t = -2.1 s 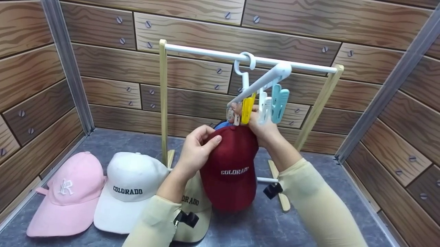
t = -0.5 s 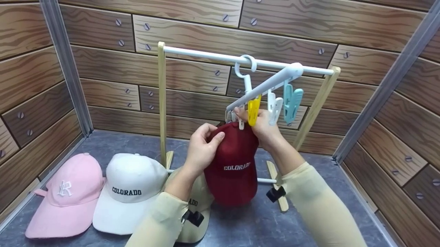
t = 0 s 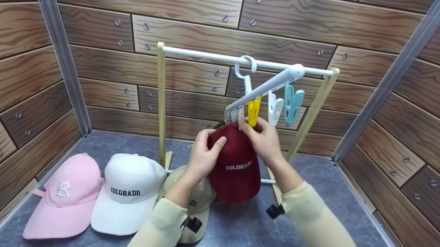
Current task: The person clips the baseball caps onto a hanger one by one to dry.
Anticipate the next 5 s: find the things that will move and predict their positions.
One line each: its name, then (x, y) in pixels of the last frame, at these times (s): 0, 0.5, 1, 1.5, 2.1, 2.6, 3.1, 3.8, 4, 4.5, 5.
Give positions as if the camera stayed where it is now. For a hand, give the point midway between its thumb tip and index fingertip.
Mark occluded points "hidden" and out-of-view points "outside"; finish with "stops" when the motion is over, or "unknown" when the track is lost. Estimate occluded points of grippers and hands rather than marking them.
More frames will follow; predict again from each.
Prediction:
left hand: (229, 138) (222, 147) (216, 158) (210, 162) (195, 156) (187, 155) (185, 155) (183, 155) unknown
right hand: (246, 125) (252, 141) (255, 156) (256, 163) (248, 169) (243, 174) (233, 183) (212, 191) (208, 190) (205, 185) (205, 182)

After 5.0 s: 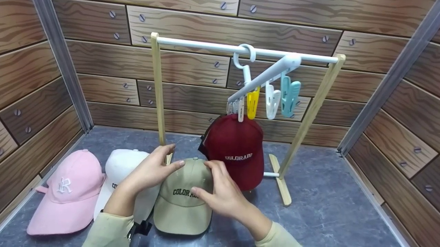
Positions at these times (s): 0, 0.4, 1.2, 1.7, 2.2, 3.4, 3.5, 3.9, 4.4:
left hand: (187, 155) (187, 157) (192, 164) (195, 170) (199, 172) (202, 173) stops
right hand: (206, 176) (208, 174) (212, 173) (212, 174) (214, 174) (215, 184) stops

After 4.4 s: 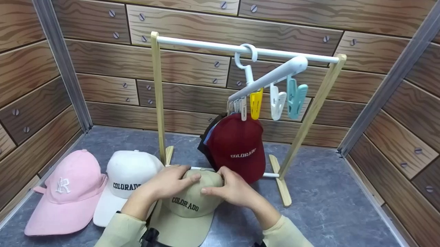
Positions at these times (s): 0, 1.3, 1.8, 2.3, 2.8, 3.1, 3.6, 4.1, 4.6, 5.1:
beige Colorado baseball cap: (186, 205) (190, 207) (191, 205) (192, 203) (197, 198) (203, 196) (210, 194) (217, 191) (223, 188) (228, 186)
left hand: (203, 172) (196, 171) (191, 174) (191, 174) (197, 174) (201, 173) (207, 173) (216, 170) (222, 167) (228, 163)
right hand: (217, 187) (219, 189) (220, 188) (222, 187) (226, 185) (231, 182) (238, 181) (246, 179) (252, 175) (258, 169)

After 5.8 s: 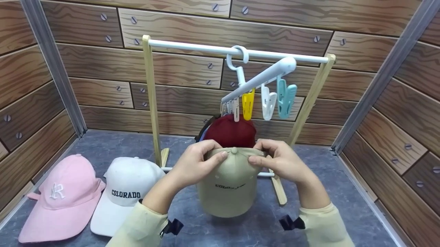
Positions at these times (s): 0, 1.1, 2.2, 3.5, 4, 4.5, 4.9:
beige Colorado baseball cap: (228, 181) (229, 169) (232, 159) (227, 157) stops
left hand: (233, 158) (235, 142) (238, 131) (239, 127) stops
right hand: (257, 162) (258, 148) (260, 137) (248, 115) (246, 103) stops

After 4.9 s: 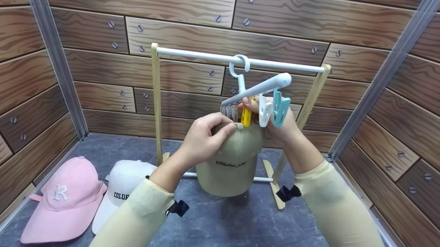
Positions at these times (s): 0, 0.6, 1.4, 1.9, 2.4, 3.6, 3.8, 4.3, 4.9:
left hand: (241, 131) (243, 127) (241, 127) (230, 129) (222, 134) (217, 152) (215, 151) (215, 153) (208, 157)
right hand: (247, 107) (248, 109) (253, 114) (259, 124) (262, 138) (256, 158) (252, 161) (247, 166) (235, 173)

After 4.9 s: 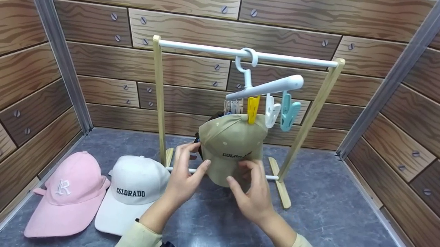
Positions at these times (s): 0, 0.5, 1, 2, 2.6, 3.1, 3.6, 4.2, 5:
white Colorado baseball cap: (131, 194) (131, 194) (131, 194) (131, 194) (135, 195) (133, 194) (133, 195) (134, 200) (136, 205)
left hand: (212, 155) (201, 154) (186, 151) (155, 148) (147, 153) (145, 157) (144, 158) (147, 161) (148, 169)
right hand: (240, 171) (228, 179) (217, 183) (186, 185) (170, 184) (164, 179) (165, 175) (168, 177) (163, 188)

